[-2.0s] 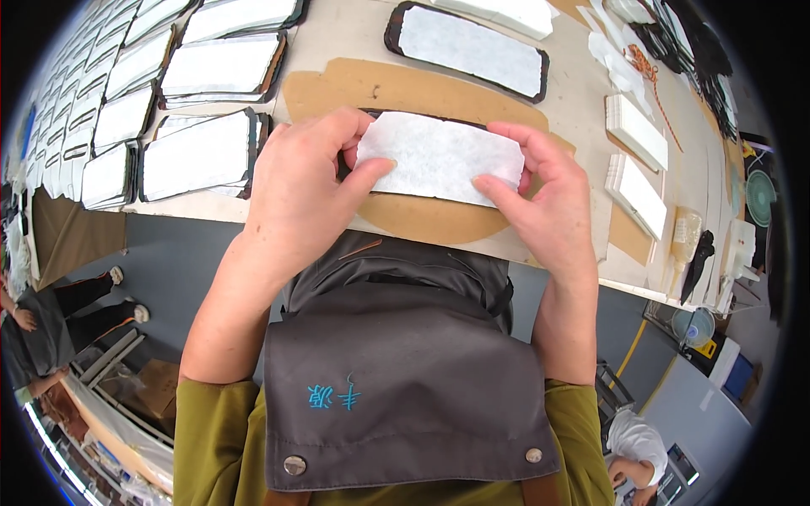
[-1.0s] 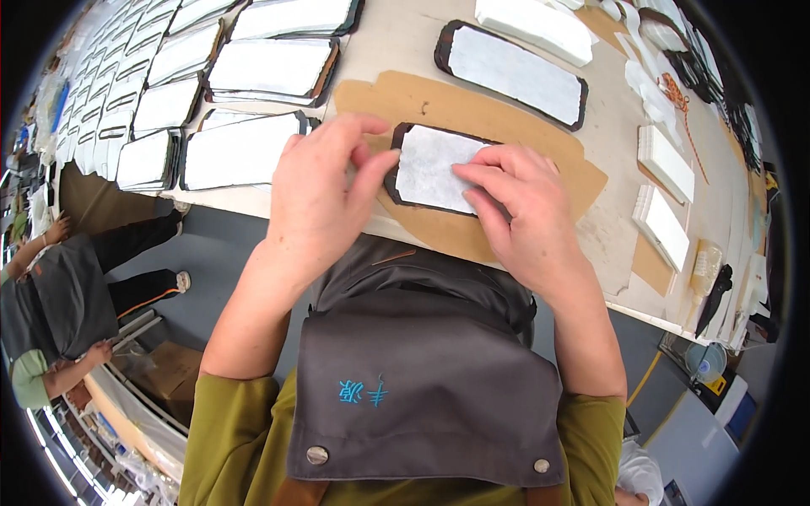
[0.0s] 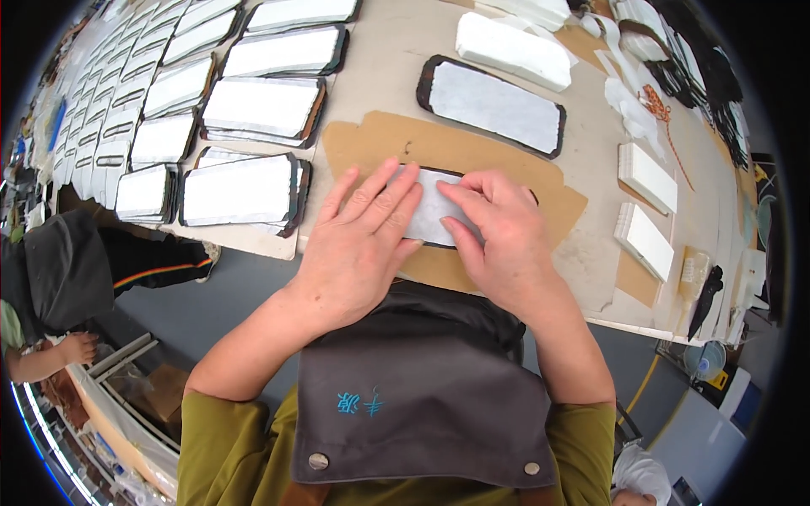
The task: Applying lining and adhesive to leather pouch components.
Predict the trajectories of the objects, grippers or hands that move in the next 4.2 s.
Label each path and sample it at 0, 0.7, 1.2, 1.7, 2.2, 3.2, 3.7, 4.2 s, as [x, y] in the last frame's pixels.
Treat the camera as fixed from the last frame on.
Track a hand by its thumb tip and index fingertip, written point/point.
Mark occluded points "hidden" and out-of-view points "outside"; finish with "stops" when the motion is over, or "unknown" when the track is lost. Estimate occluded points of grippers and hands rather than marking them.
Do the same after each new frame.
white rectangular stiffener strip: [648, 240] [648, 240] [648, 240] [648, 241] [658, 242] [497, 209] [456, 206] [452, 208]
left hand: [401, 244]/[420, 193] [401, 262]/[421, 191] [628, 249]/[663, 221] [629, 235]/[641, 200] [633, 229]/[654, 199] [363, 227]/[360, 168] [373, 234]/[367, 175] [369, 234]/[371, 167]
right hand: [456, 224]/[449, 191] [516, 228]/[506, 216] [651, 283]/[679, 281] [645, 288]/[664, 284] [633, 275]/[652, 264] [512, 252]/[521, 199] [461, 241]/[465, 195] [461, 242]/[459, 196]

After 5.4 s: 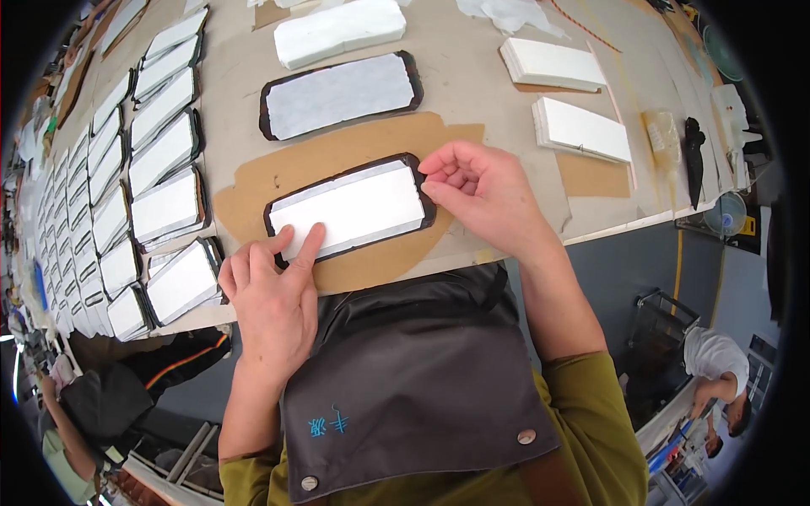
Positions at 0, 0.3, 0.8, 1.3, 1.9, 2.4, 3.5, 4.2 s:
white rectangular stiffener strip: [556, 61] [556, 61] [556, 61] [556, 61] [556, 61] [556, 61] [546, 22] [356, 65]
left hand: [297, 277]/[316, 233] [317, 247]/[316, 219] [387, 229]/[392, 204] [381, 223]/[394, 193] [367, 235]/[379, 197] [530, 84]/[520, 35] [521, 59]/[491, 8] [258, 131]/[250, 90]
right hand: [431, 186]/[427, 173] [425, 187]/[423, 171] [432, 190]/[426, 173] [432, 186]/[427, 165] [434, 200]/[417, 151] [599, 146]/[604, 133] [560, 97]/[564, 68] [377, 95]/[360, 53]

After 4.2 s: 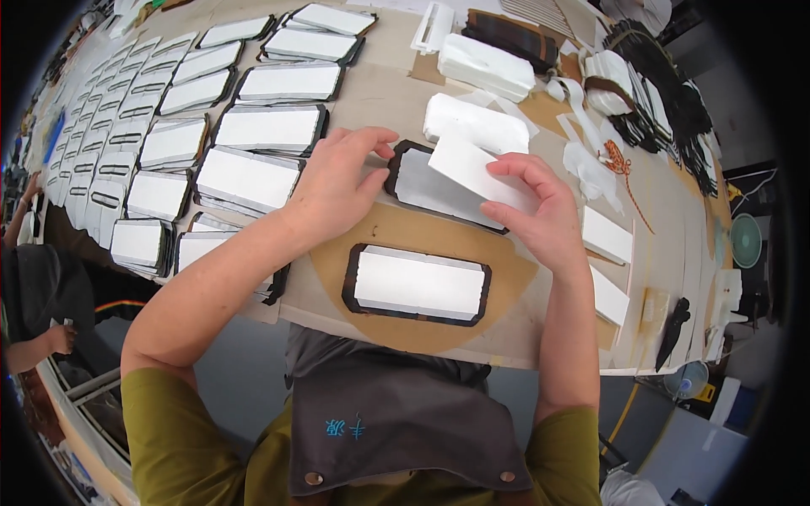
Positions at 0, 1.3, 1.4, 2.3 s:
white rectangular stiffener strip: [483, 176] [452, 184] stops
left hand: [375, 173]/[390, 134] [372, 180]/[417, 144] [368, 181]/[413, 143] [405, 181]/[418, 170]
right hand: [487, 210]/[493, 170] [493, 210]/[497, 171] [519, 211]/[524, 180] [509, 214]/[510, 199]

